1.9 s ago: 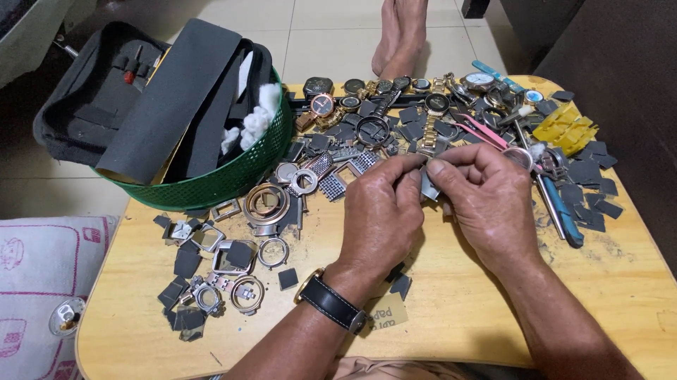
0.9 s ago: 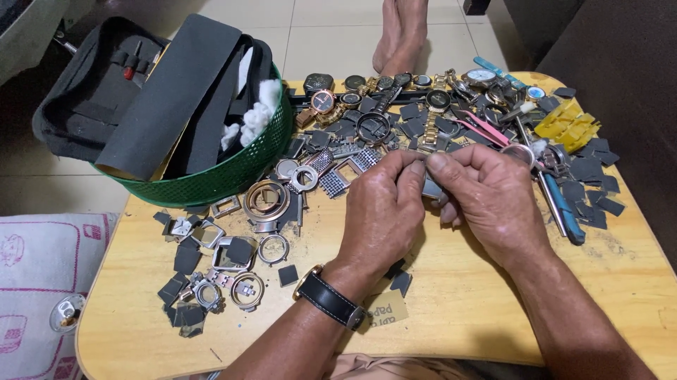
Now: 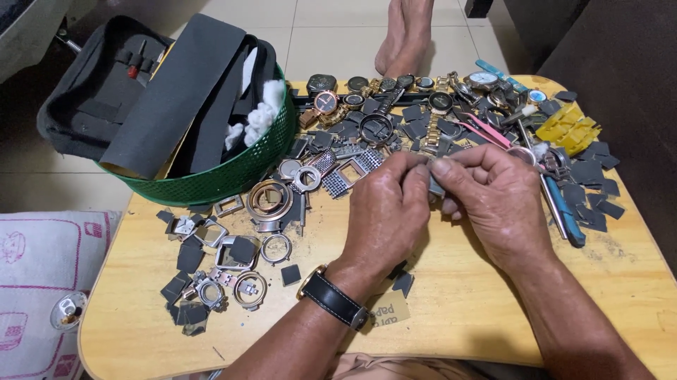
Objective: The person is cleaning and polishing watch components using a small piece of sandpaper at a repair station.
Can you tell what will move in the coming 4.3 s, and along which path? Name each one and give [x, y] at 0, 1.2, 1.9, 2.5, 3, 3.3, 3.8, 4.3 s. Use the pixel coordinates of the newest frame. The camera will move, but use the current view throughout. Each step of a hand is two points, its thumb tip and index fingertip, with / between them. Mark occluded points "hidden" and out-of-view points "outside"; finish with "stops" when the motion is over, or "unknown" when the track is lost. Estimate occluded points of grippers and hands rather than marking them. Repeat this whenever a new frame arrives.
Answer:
left hand: [423, 174]/[431, 170] [413, 173]/[431, 153] [415, 171]/[426, 159] [414, 172]/[422, 162] [423, 180]/[436, 155] [432, 183]/[440, 156] [425, 182]/[433, 157] [424, 179]/[437, 151]
right hand: [443, 171]/[445, 165] [438, 166]/[437, 180] [433, 173]/[434, 185] [427, 166]/[433, 177] [434, 161]/[446, 177] [446, 154]/[456, 167] [441, 160]/[459, 164] [441, 165]/[446, 161]

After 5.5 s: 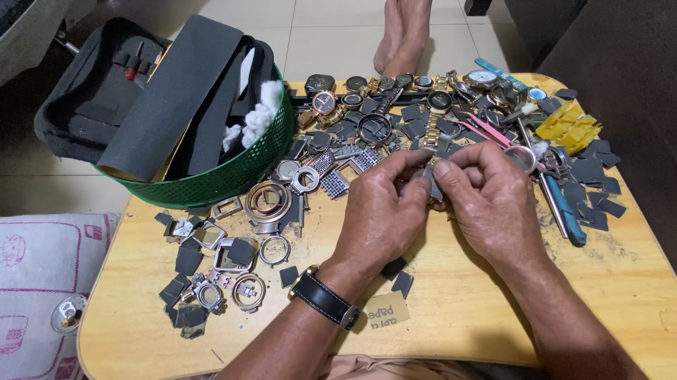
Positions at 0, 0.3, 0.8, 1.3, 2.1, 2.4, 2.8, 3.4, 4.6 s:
small piece of sandpaper: [437, 161] [444, 162] [449, 162] [447, 162] [439, 166] [444, 167] [441, 177] [439, 164] [436, 169]
left hand: [420, 184]/[427, 156] [418, 186]/[427, 160] [418, 186]/[427, 162] [419, 183]/[428, 158] [412, 177]/[428, 167] [415, 172]/[422, 163] [415, 174]/[418, 165] [427, 186]/[433, 169] [421, 182]/[426, 177]
right hand: [442, 167]/[449, 166] [446, 167]/[452, 156] [449, 166]/[455, 151] [447, 168]/[453, 155] [439, 172]/[445, 158] [443, 173]/[447, 156] [440, 188]/[442, 151] [443, 175]/[448, 165] [439, 178]/[445, 154]

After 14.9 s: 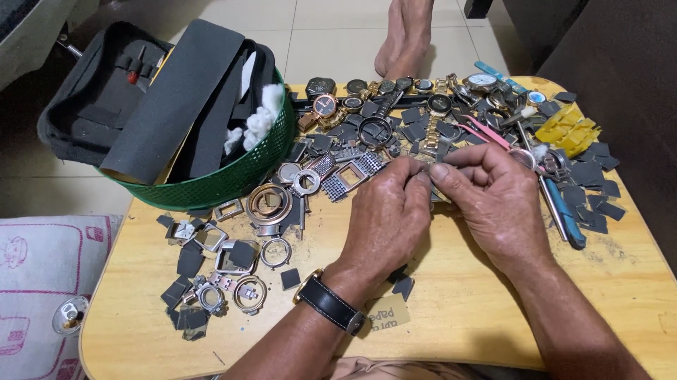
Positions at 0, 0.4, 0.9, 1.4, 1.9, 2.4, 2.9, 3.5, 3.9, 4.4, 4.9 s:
small silver metal watch part: [436, 191] [437, 186] [433, 183] [428, 183] [431, 178] [435, 186] [436, 186] [437, 192] [440, 192] [435, 190] [431, 188]
small piece of sandpaper: [433, 167] [441, 160] [446, 167] [447, 168] [444, 161] [430, 165] [436, 163] [433, 165] [440, 160] [436, 169] [433, 169]
left hand: [422, 181]/[432, 184] [432, 189]/[439, 173] [424, 178]/[431, 153] [417, 175]/[419, 156] [437, 181]/[444, 165] [428, 187]/[420, 155] [427, 184]/[428, 167] [428, 186]/[428, 174] [426, 188]/[430, 184] [428, 184]/[430, 180] [422, 183]/[424, 175]
right hand: [440, 177]/[444, 162] [444, 169]/[449, 169] [445, 181]/[450, 147] [441, 182]/[448, 145] [448, 175]/[443, 160] [440, 174]/[442, 168] [442, 174]/[445, 164] [440, 174]/[445, 162] [444, 169]/[440, 167] [440, 180]/[438, 168] [438, 178]/[444, 166]

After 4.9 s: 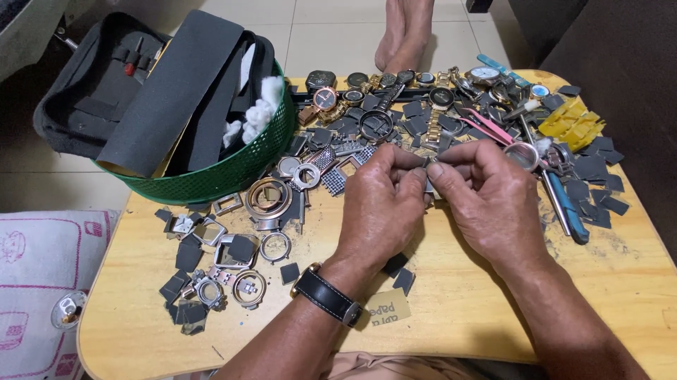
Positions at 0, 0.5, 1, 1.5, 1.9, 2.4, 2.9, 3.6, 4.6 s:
small silver metal watch part: [429, 185] [436, 188] [441, 189] [435, 185] [430, 177] [427, 176] [439, 190] [442, 192] [432, 183]
left hand: [420, 179]/[423, 171] [424, 181]/[426, 179] [428, 184]/[428, 183] [427, 182]/[426, 178] [422, 176]/[420, 169] [415, 175]/[416, 173] [429, 184]/[429, 183] [428, 187]/[427, 188] [421, 177]/[421, 174]
right hand: [436, 174]/[442, 162] [445, 172]/[449, 153] [447, 162]/[458, 150] [443, 173]/[453, 144] [440, 176]/[447, 153] [440, 179]/[447, 151] [442, 165]/[450, 156] [444, 164]/[453, 156] [439, 173]/[447, 159]

